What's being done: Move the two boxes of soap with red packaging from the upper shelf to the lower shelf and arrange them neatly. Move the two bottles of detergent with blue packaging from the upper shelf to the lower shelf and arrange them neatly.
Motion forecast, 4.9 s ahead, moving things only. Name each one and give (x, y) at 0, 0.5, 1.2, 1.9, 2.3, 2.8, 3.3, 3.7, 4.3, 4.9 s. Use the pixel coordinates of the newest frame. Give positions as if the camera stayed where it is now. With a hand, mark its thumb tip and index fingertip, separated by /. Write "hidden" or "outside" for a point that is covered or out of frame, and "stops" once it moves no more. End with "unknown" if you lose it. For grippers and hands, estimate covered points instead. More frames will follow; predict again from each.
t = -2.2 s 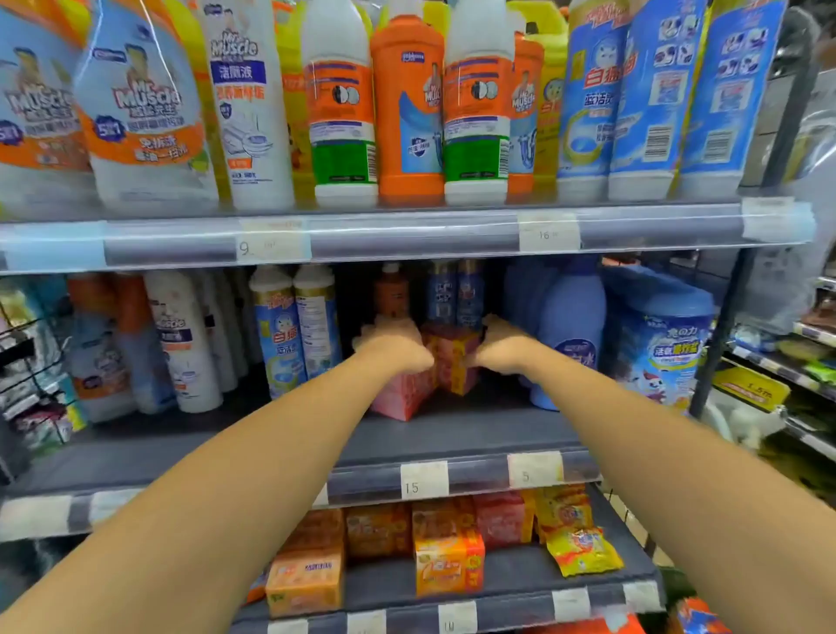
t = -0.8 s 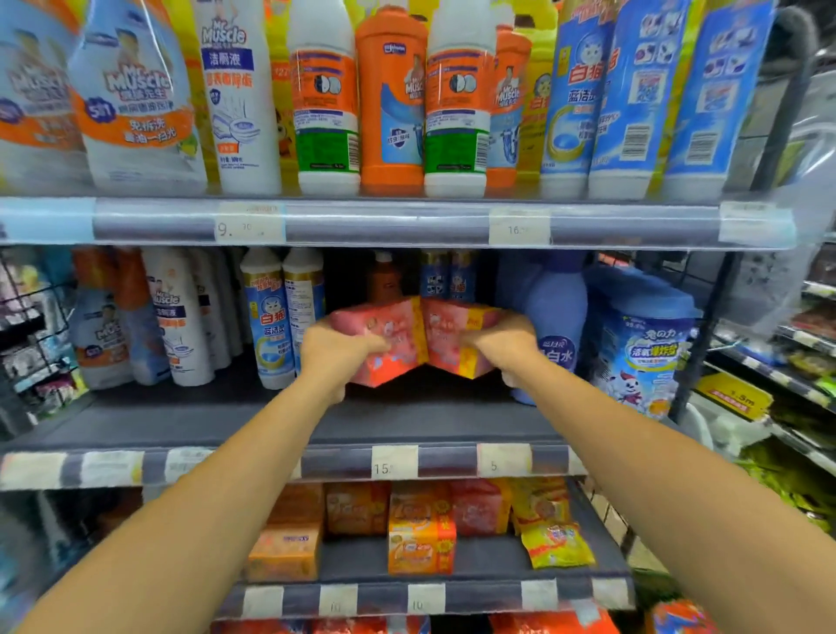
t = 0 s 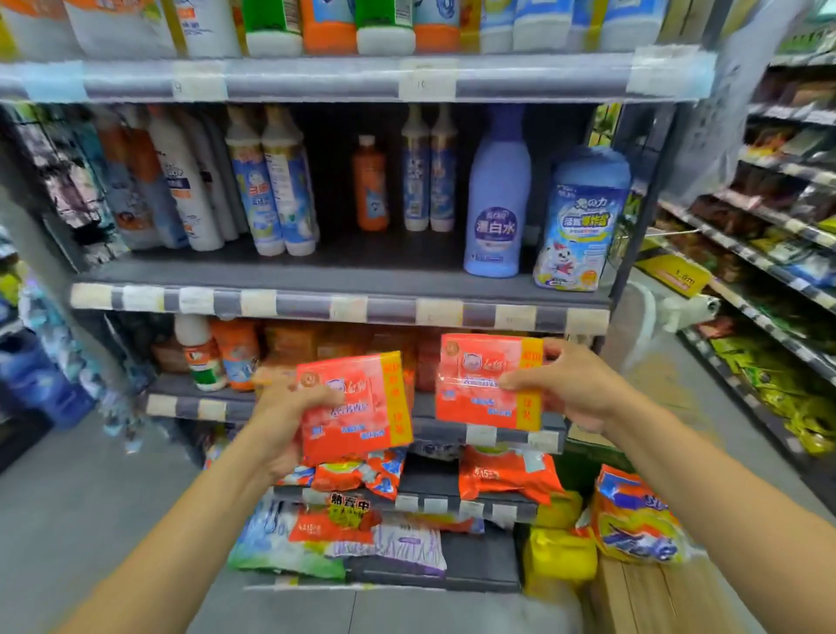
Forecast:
red soap pack with yellow edge: (355, 405) (378, 432) (370, 410) (435, 375) (440, 355) (442, 360) (438, 365) stops
red soap pack with yellow edge: (489, 380) (470, 409) (442, 389) (440, 395) (438, 398) (438, 398) (442, 403) stops
left hand: (345, 405)/(346, 382) (371, 425)/(376, 411) (365, 405)/(366, 392) (431, 363)/(439, 359) (436, 351)/(439, 343) (437, 362)/(440, 354) (418, 393)/(429, 368) (422, 401)/(429, 376) (344, 402)/(341, 396) (251, 311)/(259, 290)
right hand: (497, 394)/(502, 362) (474, 423)/(491, 393) (444, 405)/(468, 396) (442, 388)/(447, 363) (444, 365)/(453, 359) (449, 370)/(457, 361) (448, 390)/(448, 373) (450, 394)/(456, 377) (393, 384)/(395, 362) (316, 300)/(329, 268)

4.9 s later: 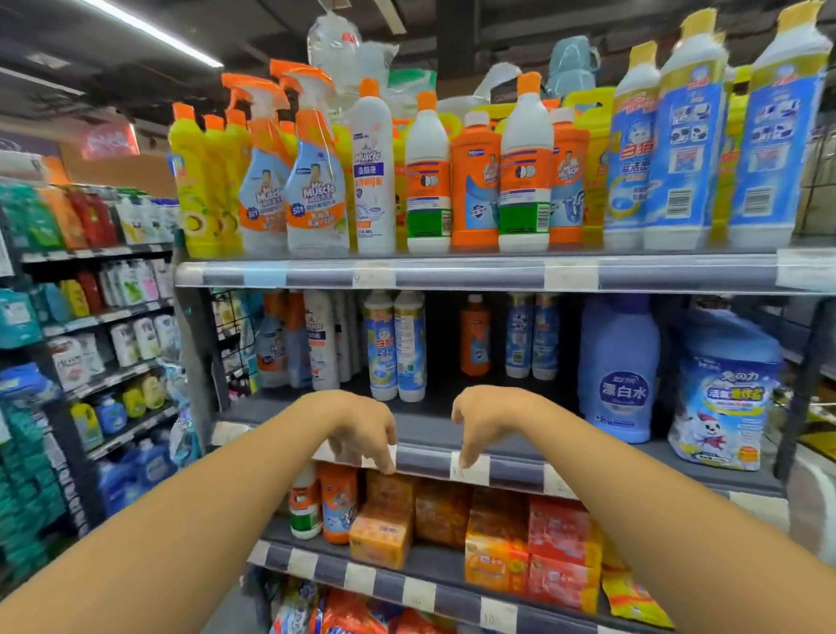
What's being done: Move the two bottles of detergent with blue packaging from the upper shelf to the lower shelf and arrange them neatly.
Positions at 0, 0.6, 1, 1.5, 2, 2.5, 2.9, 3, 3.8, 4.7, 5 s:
blue detergent bottle with yellow cap: (380, 345) (380, 345) (378, 340) (379, 342) (383, 341) (419, 344) (443, 348) (451, 348) (507, 337) (516, 340) (517, 343)
blue detergent bottle with yellow cap: (410, 345) (410, 345) (408, 340) (407, 343) (509, 348) (545, 340) stops
left hand: (391, 467)/(391, 441) (376, 399)/(369, 390) (396, 365)/(377, 348) (402, 365)/(381, 347) (403, 366)/(385, 349) (443, 366)/(423, 349) (463, 371)/(445, 353) (471, 370)/(452, 352) (525, 358)/(504, 338) (528, 374)/(511, 354) (515, 394)/(508, 378)
right hand: (456, 461)/(461, 424) (402, 394)/(423, 381) (384, 357)/(416, 345) (388, 355)/(406, 343) (490, 358)/(505, 347) (530, 344)/(551, 337) (531, 343)/(552, 336) (524, 353)/(540, 347) (526, 444)/(549, 433) (528, 450)/(552, 456) (524, 447)/(543, 428)

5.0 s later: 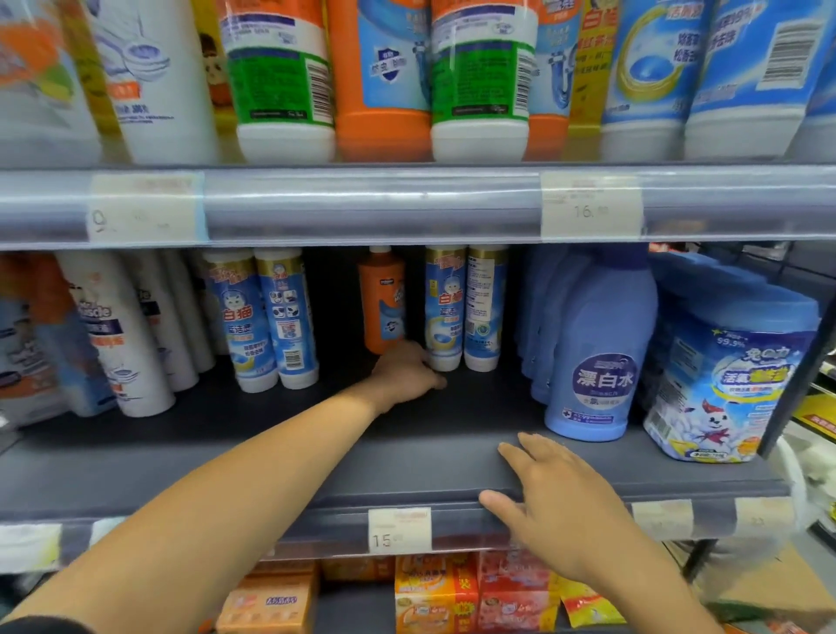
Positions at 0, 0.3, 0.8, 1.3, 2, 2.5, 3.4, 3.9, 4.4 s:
blue detergent bottle with yellow cap: (240, 319) (240, 319) (237, 320) (235, 323) (305, 319) (392, 326) (432, 324) (440, 321) (450, 320)
blue detergent bottle with yellow cap: (289, 318) (289, 318) (282, 318) (291, 325) (473, 327) (487, 328) (487, 320) (491, 328) (491, 328)
left hand: (446, 384)/(432, 358) (366, 395)/(359, 383) (253, 351)/(222, 317) (270, 349)/(251, 313) (334, 341)/(316, 308) (419, 349)/(398, 314) (461, 350)/(432, 313) (464, 380)/(445, 346) (472, 374)/(454, 344)
right hand: (480, 487)/(496, 440) (365, 400)/(371, 382) (262, 341)/(292, 314) (266, 335)/(297, 309) (447, 330)/(474, 312) (463, 333)/(490, 320) (463, 343)/(486, 327) (486, 467)/(503, 452) (491, 493)/(497, 430)

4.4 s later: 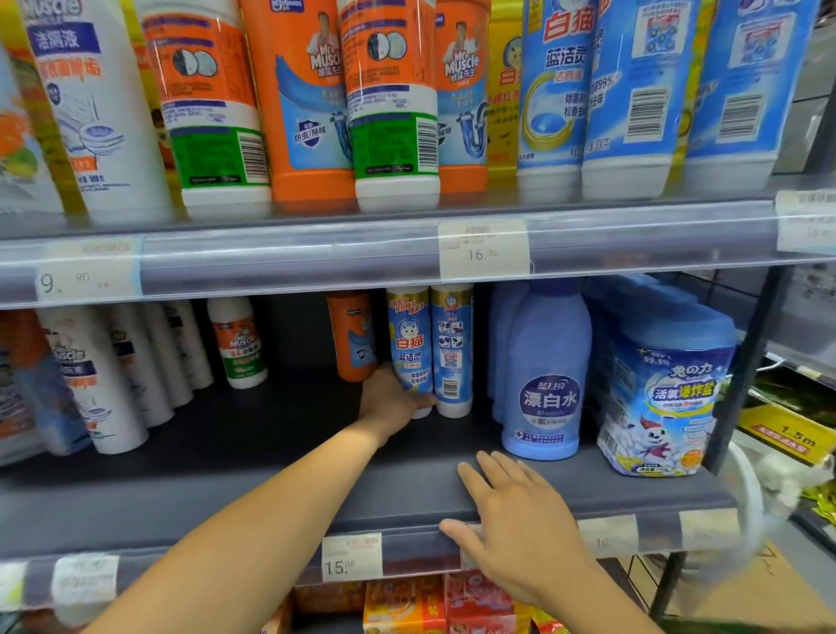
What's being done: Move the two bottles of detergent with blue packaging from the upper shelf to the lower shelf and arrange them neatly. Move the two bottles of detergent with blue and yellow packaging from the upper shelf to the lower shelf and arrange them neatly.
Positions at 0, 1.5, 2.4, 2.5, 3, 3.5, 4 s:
blue detergent bottle with yellow cap: (411, 348) (422, 362) (422, 362) (422, 362) (422, 362) hidden hidden
blue detergent bottle with yellow cap: (640, 85) (640, 85) (635, 24) (624, 30) outside outside (508, 546)
blue detergent bottle with yellow cap: (745, 81) (745, 81) (745, 25) (724, 38) outside outside (626, 480)
left hand: (438, 398)/(421, 370) (455, 615)/(440, 523) (727, 43)/(621, 21) (709, 50)/(606, 15) outside outside (597, 632)/(528, 534)
right hand: (443, 516)/(457, 453) (544, 578)/(551, 522) (745, 65)/(775, 55) (721, 56)/(752, 45) outside outside (654, 582)/(658, 494)

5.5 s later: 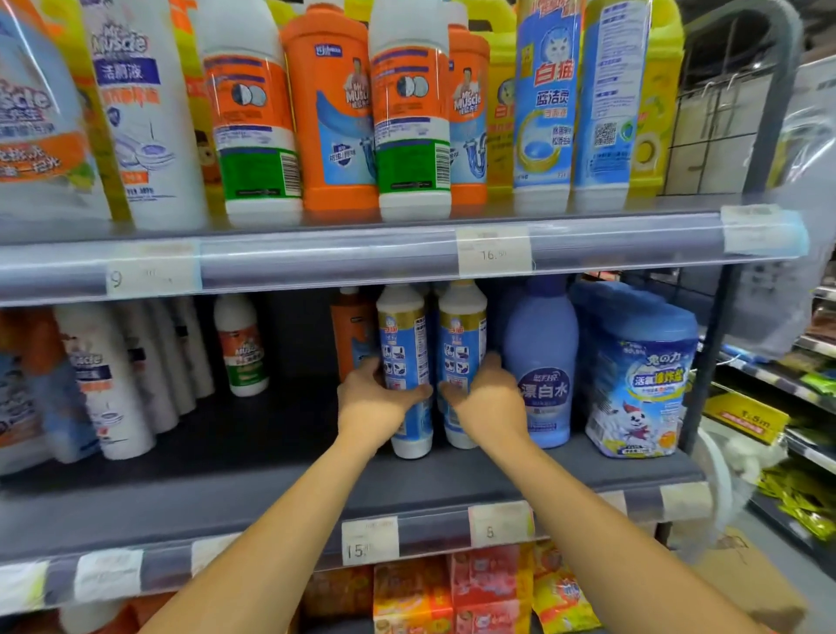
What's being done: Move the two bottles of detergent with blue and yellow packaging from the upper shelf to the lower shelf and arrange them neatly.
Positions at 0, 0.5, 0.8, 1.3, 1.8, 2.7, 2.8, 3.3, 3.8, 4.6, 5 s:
blue detergent bottle with yellow cap: (405, 366) (410, 362) (410, 360) (414, 359) (414, 354) (438, 363) (438, 363) (438, 363) (438, 363) (438, 363) hidden
blue detergent bottle with yellow cap: (546, 98) (546, 98) (546, 98) (546, 98) (546, 98) (546, 98) (546, 98) (545, 97) (555, 68) outside (597, 471)
blue detergent bottle with yellow cap: (611, 98) (611, 98) (611, 98) (611, 98) (611, 98) (611, 98) (611, 98) (602, 101) (611, 63) outside (697, 453)
left hand: (431, 388)/(405, 359) (434, 385)/(401, 349) (429, 418)/(403, 377) (439, 415)/(411, 381) (470, 415)/(406, 380) (719, 185)/(645, 181) (703, 129)/(635, 134) (603, 114)/(513, 55) (609, 83)/(558, 63) outside/(806, 150) (644, 544)/(576, 440)
right hand: (443, 385)/(475, 369) (442, 380)/(468, 358) (457, 436)/(474, 425) (472, 501)/(487, 476) (473, 496)/(485, 467) (718, 178)/(697, 173) (713, 141)/(707, 132) (588, 113)/(623, 96) (581, 78)/(618, 67) outside (669, 518)/(636, 430)

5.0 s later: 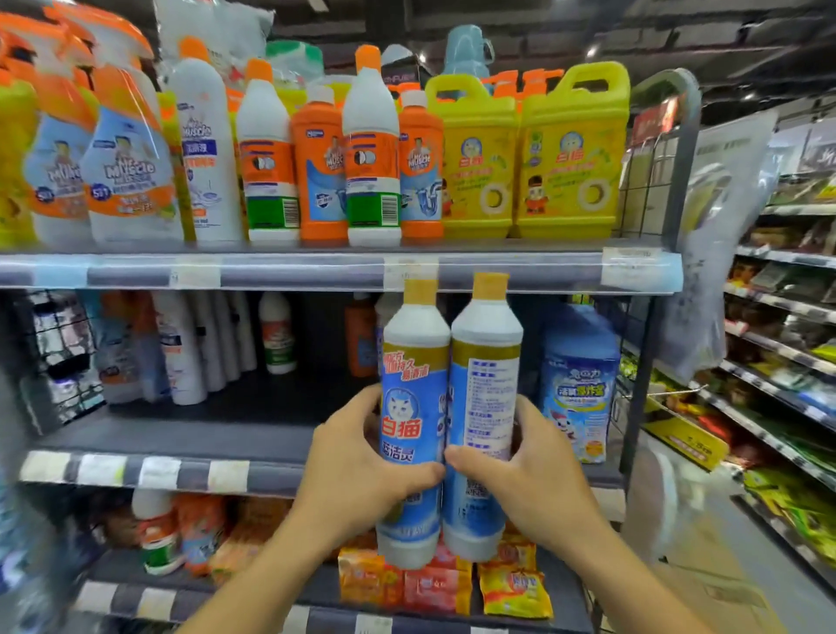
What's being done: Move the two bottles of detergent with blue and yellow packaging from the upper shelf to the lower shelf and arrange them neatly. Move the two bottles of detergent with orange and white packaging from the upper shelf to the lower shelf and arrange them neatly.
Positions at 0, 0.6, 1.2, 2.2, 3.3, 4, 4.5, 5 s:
blue detergent bottle with yellow cap: (413, 421) (373, 384) (379, 369) (386, 366) (387, 376) stops
blue detergent bottle with yellow cap: (481, 418) (428, 391) (429, 372) (427, 368) (426, 379) stops
left hand: (445, 477)/(421, 405) (397, 400)/(375, 370) (399, 397)/(379, 359) (401, 427)/(391, 381) (372, 474)/(358, 458) (319, 312)/(318, 296) (273, 200)/(267, 202) (296, 190)/(251, 159)
right hand: (449, 456)/(465, 405) (404, 399)/(425, 388) (406, 389)/(435, 371) (410, 426)/(433, 404) (438, 476)/(449, 453) (379, 316)/(396, 304) (369, 205)/(390, 197) (403, 174)/(423, 169)

